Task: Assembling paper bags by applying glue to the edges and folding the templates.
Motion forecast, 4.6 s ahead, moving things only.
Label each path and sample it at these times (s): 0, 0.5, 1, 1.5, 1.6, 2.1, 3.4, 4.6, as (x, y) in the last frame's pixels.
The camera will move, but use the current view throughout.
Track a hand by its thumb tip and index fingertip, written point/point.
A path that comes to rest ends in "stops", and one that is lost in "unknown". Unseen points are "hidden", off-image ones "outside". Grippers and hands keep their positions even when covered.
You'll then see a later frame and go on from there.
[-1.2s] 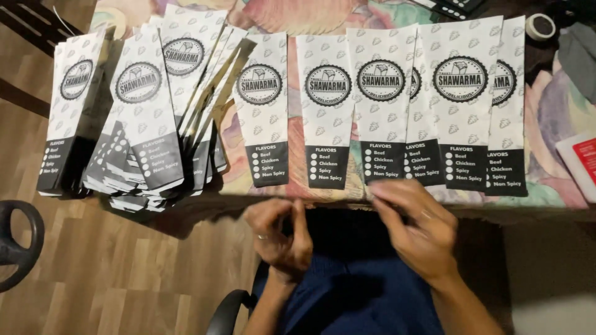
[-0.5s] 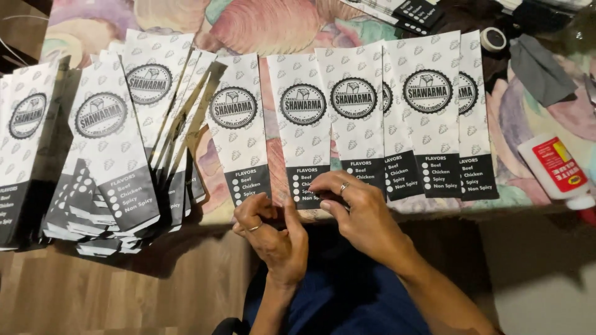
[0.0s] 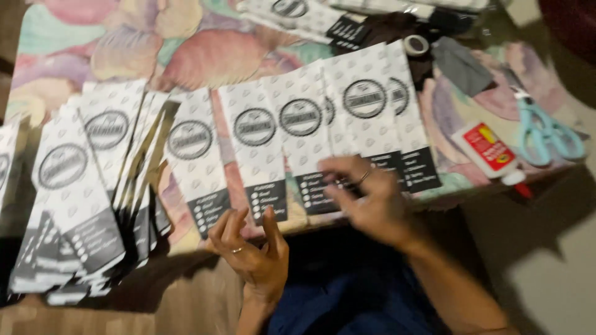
dark brown cloth: (391, 35) (393, 29) (425, 78) (485, 169) (446, 236) (379, 293) (364, 282) (367, 282)
small round jar: (416, 45) (416, 45) hidden hidden hidden hidden (396, 65) (396, 65)
left hand: (264, 209)/(244, 210) (368, 180)/(361, 171) (320, 209)/(312, 202) (332, 253)/(325, 254) (335, 258)/(331, 259) (365, 280)/(352, 260) (362, 267)/(357, 264) (352, 266)/(348, 267)
right hand: (332, 185)/(323, 168) (412, 68)/(426, 49) unknown

